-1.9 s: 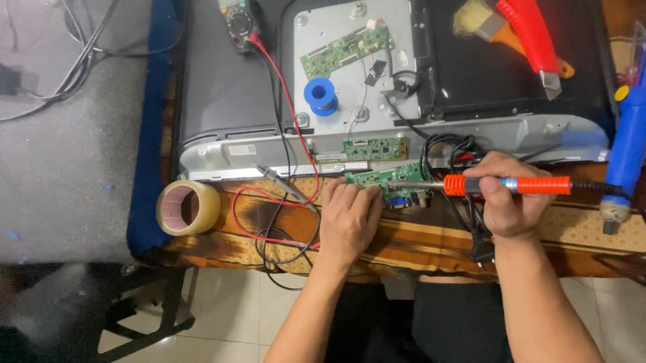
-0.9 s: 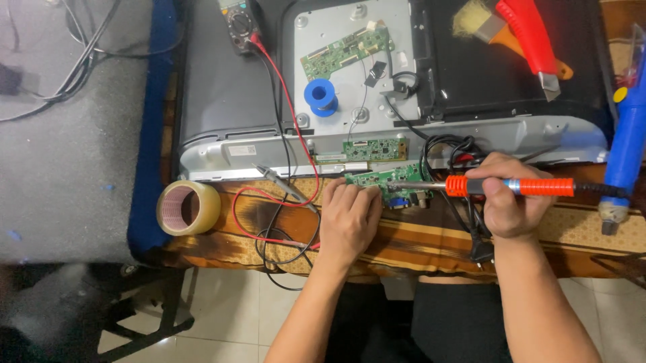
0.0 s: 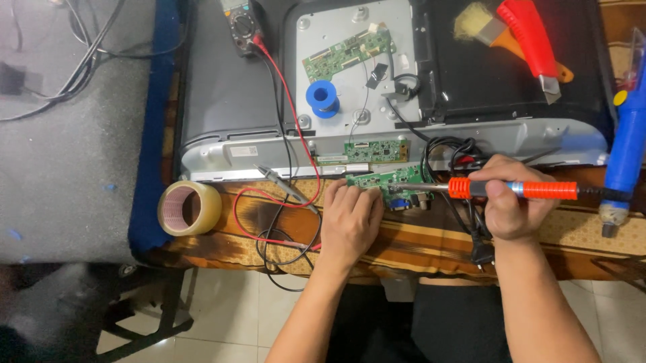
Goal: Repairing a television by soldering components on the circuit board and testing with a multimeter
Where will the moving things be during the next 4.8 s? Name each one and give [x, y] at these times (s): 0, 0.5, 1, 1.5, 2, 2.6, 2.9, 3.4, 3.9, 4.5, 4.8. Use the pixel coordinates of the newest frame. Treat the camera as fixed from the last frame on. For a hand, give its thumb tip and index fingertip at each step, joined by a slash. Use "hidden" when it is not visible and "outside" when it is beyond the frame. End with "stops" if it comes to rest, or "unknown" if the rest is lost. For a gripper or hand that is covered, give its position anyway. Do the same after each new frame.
orange soldering iron: [483, 189] [481, 188] [478, 188] [485, 186] [485, 184] [486, 185] [486, 184] [488, 184] [566, 149] outside outside
right hand: [492, 183]/[477, 177] [489, 185]/[474, 177] [485, 184]/[470, 178] [496, 183]/[480, 175] [496, 182]/[480, 174] [497, 182]/[481, 175] [497, 183]/[481, 174] [500, 183]/[483, 174] [604, 154]/[581, 146] outside outside

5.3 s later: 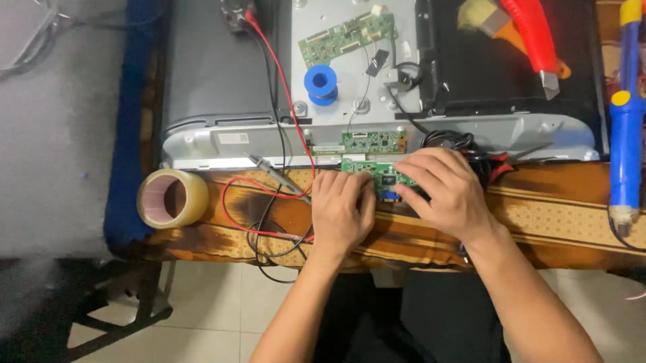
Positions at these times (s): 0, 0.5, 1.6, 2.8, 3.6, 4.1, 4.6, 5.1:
right hand: [394, 184]/[393, 167] [386, 172]/[383, 162] [377, 175]/[379, 172] [383, 169]/[378, 162] [385, 169]/[380, 167] [388, 165]/[387, 161] [386, 165]/[390, 160] [388, 162]/[400, 165]

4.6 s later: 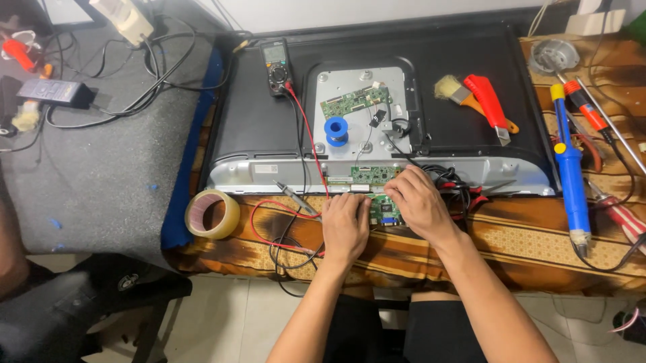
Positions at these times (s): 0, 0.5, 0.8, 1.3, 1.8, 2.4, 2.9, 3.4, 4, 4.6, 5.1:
thin brown wire: hidden hidden hidden hidden hidden hidden [376, 194] [374, 195] [370, 197] [370, 199] [328, 175]
left hand: [368, 200]/[366, 202] [375, 202]/[371, 198] [373, 202]/[373, 203] [370, 201]/[372, 201] [368, 199]/[368, 196] [371, 202]/[370, 202] [369, 200]/[368, 201] [363, 199]/[365, 198] [371, 205]/[372, 202] [366, 205]/[366, 204] [326, 192]/[330, 188]
right hand: [384, 190]/[387, 187] [385, 188]/[395, 192] [385, 188]/[392, 191] [382, 196]/[385, 194] [382, 197]/[379, 172] [383, 194]/[382, 192] [392, 186]/[397, 195] [386, 198]/[392, 186] [375, 200]/[372, 199] [377, 203]/[373, 203] [383, 194]/[377, 195]

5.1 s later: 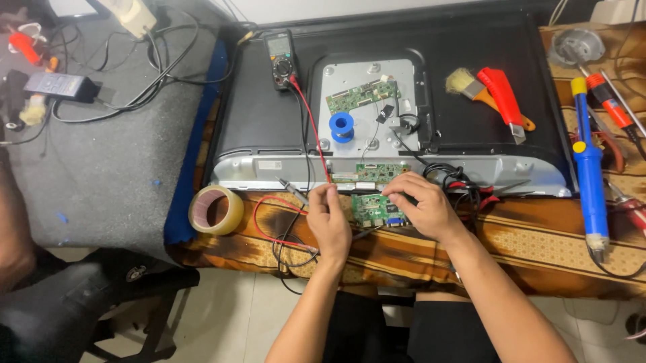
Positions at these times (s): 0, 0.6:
thin brown wire: [333, 173] [300, 140]
left hand: [330, 191]/[335, 187] [285, 155]/[285, 155]
right hand: [389, 194]/[383, 195] [396, 183]/[391, 183]

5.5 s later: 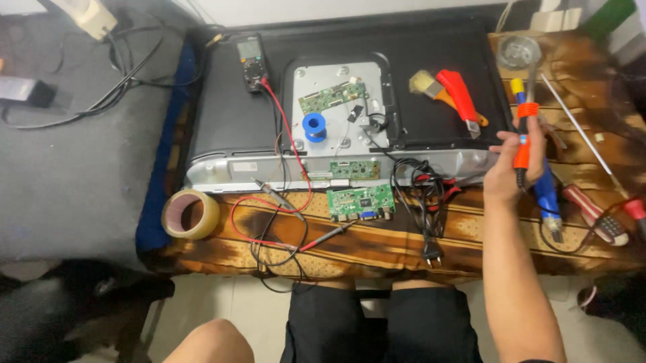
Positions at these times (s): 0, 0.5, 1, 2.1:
orange soldering iron: [526, 123] [533, 122] [516, 115] [492, 115]
right hand: [517, 137]/[533, 119] [523, 134]/[541, 118] [523, 125]/[525, 104] [496, 128]/[496, 109]

